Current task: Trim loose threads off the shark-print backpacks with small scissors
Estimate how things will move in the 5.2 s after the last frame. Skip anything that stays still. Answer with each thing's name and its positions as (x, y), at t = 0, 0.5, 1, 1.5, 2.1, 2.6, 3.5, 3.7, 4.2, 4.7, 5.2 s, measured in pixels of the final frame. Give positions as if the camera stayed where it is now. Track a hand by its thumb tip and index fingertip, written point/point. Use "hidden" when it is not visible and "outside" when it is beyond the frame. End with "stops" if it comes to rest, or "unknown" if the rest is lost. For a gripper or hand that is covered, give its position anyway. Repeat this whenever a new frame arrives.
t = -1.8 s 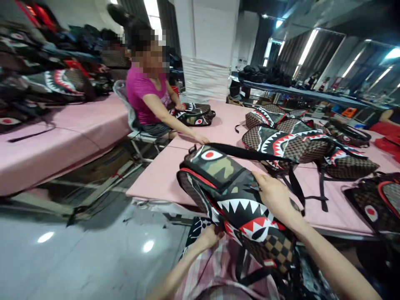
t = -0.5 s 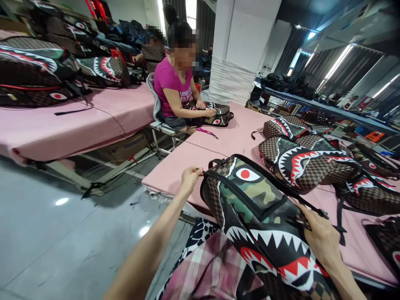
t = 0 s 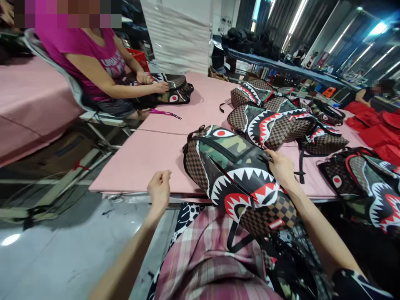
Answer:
checkered and camouflage shark-print backpack: (238, 177) (238, 174) (241, 182) (246, 189) (247, 166) (243, 181) (244, 163) (241, 165) (251, 166) (229, 235) (237, 236)
small dark thread scissors: hidden hidden hidden (284, 172) (326, 162) (310, 163) (334, 153) (331, 155) (343, 149) (342, 164) (271, 207)
left hand: (170, 174)/(174, 176) (235, 198)/(233, 201) (230, 183)/(224, 190) unknown
right hand: (270, 159)/(265, 151) (266, 157)/(263, 149) (268, 159)/(265, 152) (280, 169)/(277, 165) (320, 148)/(308, 140) (299, 153)/(294, 140) (315, 142)/(314, 136) (310, 144)/(310, 137) (327, 142)/(324, 135) (320, 158)/(317, 149) (264, 210)/(252, 207)

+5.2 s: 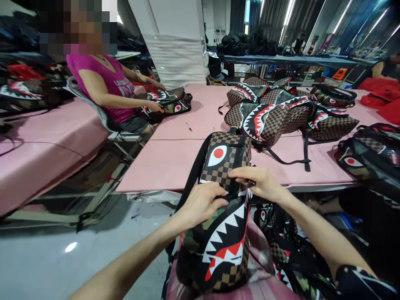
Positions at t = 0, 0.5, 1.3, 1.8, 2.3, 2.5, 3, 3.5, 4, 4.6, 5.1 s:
checkered and camouflage shark-print backpack: (217, 208) (223, 205) (205, 186) (196, 198) (188, 210) (185, 214) (185, 217) stops
small dark thread scissors: (247, 182) hidden hidden hidden (200, 207) (193, 212) (194, 216) (193, 226) (185, 230) (184, 232) (182, 233)
left hand: (225, 200)/(224, 200) (234, 219)/(228, 224) (221, 172)/(225, 180) (188, 208)/(182, 212) (175, 228)/(181, 233) (170, 231)/(177, 237) (179, 231)/(176, 241) (175, 228)/(174, 236) (173, 231)/(176, 235) stops
right hand: (242, 185)/(229, 183) (251, 193)/(231, 189) (237, 181)/(221, 181) (199, 206)/(194, 205) (203, 205)/(196, 198) (197, 215)/(195, 204) (198, 214)/(199, 209) (193, 227)/(193, 222) (184, 234)/(186, 230) (184, 234)/(184, 232) (181, 238)/(184, 233)

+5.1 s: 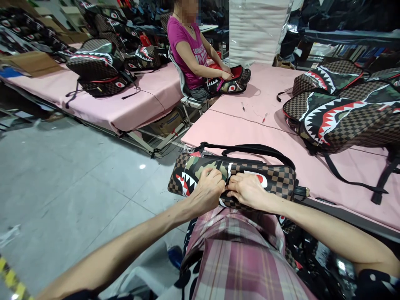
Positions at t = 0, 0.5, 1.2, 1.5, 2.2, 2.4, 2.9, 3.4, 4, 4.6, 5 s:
checkered and camouflage shark-print backpack: (231, 181) (230, 180) (233, 181) (235, 182) (233, 183) (233, 184) (232, 183) (231, 184) (233, 188) stops
small dark thread scissors: (227, 191) (225, 192) (230, 191) (237, 196) hidden hidden hidden (219, 173) (234, 182) (231, 178) (227, 177)
left hand: (221, 186)/(221, 191) (220, 186)/(218, 192) (220, 187)/(211, 201) (218, 177)/(214, 168) (197, 180)/(202, 171) (200, 182)/(202, 173) (204, 181)/(207, 172) (207, 180)/(210, 176) (213, 181)/(218, 176) stops
right hand: (227, 194)/(228, 192) (226, 195)/(226, 193) (232, 195)/(230, 193) (237, 201)/(233, 190) (222, 189)/(220, 189) (225, 189)/(221, 188) (220, 186)/(216, 187) (211, 175)/(209, 178) (227, 185)/(224, 189) (228, 186)/(229, 183) (229, 184)/(227, 185)

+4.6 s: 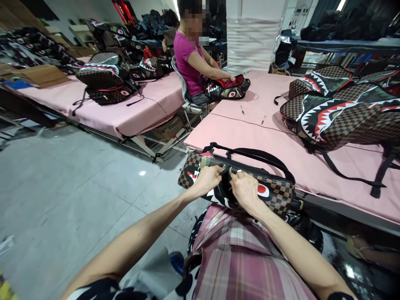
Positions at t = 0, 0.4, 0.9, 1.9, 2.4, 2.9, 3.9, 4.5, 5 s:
checkered and camouflage shark-print backpack: (236, 183) (236, 185) (236, 183) (236, 188) (220, 156) (251, 157) (246, 170) (246, 167) (243, 169)
small dark thread scissors: (234, 173) (230, 172) (234, 188) (307, 177) (351, 170) (285, 177) hidden hidden hidden
left hand: (218, 177)/(223, 174) (218, 177)/(222, 173) (218, 179)/(222, 176) (205, 145)/(204, 156) unknown
right hand: (232, 180)/(232, 179) (233, 178)/(230, 180) (236, 187)/(235, 185) unknown

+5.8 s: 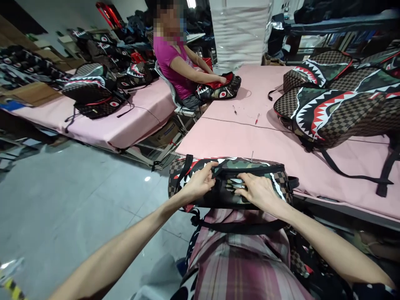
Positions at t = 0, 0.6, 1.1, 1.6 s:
checkered and camouflage shark-print backpack: (228, 183) (253, 136) (236, 139) (223, 150)
small dark thread scissors: (236, 187) (269, 98) (259, 149) hidden
left hand: (213, 181)/(219, 166) (251, 108)/(251, 95) (235, 152)/(232, 154) (243, 201)/(249, 207)
right hand: (237, 189)/(238, 177) (275, 100)/(271, 99) (247, 158)/(248, 150) (256, 210)/(249, 208)

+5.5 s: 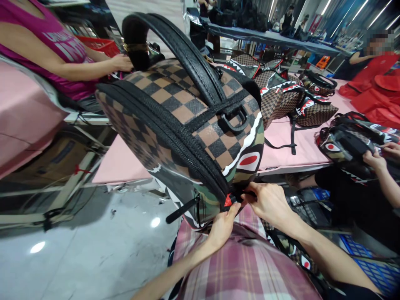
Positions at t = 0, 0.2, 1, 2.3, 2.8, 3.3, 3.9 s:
checkered and camouflage shark-print backpack: (191, 137) (193, 141) (195, 149) (139, 152) (194, 131) (220, 123) (221, 132)
small dark thread scissors: (248, 193) (252, 193) (260, 189) hidden (235, 123) (224, 135) (269, 97)
right hand: (247, 193)/(248, 195) (248, 192)/(248, 193) (254, 191)/(253, 187) unknown

